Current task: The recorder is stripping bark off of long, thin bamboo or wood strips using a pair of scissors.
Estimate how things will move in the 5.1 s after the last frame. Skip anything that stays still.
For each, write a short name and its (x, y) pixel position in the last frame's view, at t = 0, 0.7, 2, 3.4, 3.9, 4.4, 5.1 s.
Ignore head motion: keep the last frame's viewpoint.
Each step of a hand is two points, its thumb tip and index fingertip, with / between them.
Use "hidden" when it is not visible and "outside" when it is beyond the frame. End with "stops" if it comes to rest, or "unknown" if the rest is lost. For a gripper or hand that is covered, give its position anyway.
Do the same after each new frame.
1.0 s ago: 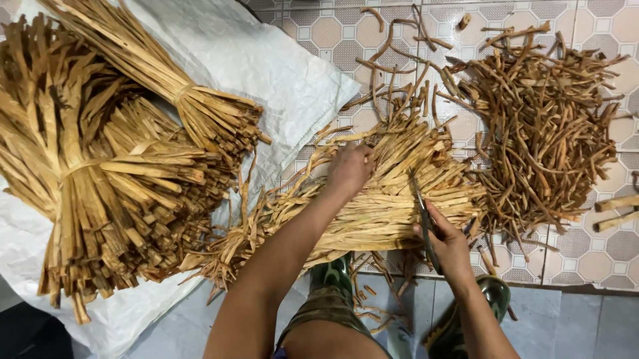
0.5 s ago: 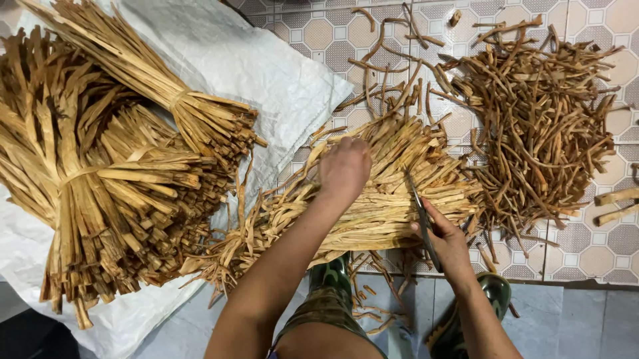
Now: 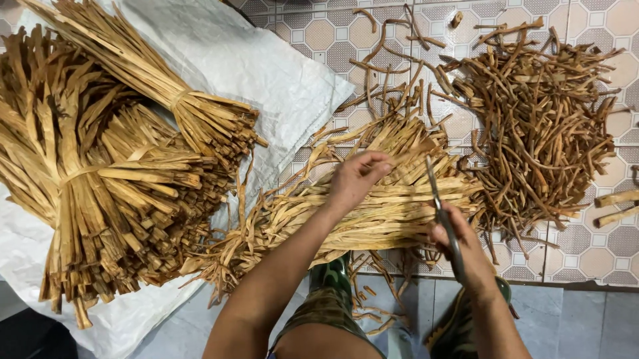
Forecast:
dark-handled metal scissors: (442, 215) (479, 208) (494, 192) (465, 197) (452, 201) (438, 214) (438, 211)
left hand: (386, 167)/(389, 162) (417, 182)/(418, 176) (406, 171)/(401, 170) (400, 156)/(396, 157) (374, 142)/(366, 127) (392, 167)/(375, 137) (366, 146)/(368, 143)
right hand: (432, 227)/(434, 205) (463, 218)/(464, 202) (470, 204)/(472, 187) (449, 200)/(456, 180) (444, 200)/(458, 173) (430, 221)/(437, 197) (431, 223)/(438, 199)

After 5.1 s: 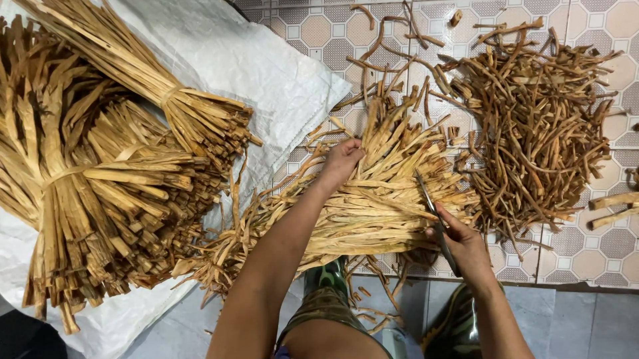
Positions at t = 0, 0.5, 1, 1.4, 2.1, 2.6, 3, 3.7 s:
dark-handled metal scissors: (436, 220) (436, 220) (443, 223) (446, 226) (434, 202) (460, 211) (445, 214) (460, 207)
left hand: (363, 152)/(365, 149) (359, 153)/(362, 152) (362, 151)/(361, 142) (369, 159)/(362, 150) (373, 171)/(372, 158) (380, 159)/(355, 129) (389, 180)/(379, 155) (411, 206)/(394, 148)
right hand: (429, 232)/(435, 207) (430, 234)/(437, 208) (437, 236)/(441, 210) (439, 236)/(443, 211) (424, 215)/(433, 186) (451, 212)/(458, 191) (441, 226)/(443, 209) (460, 218)/(455, 205)

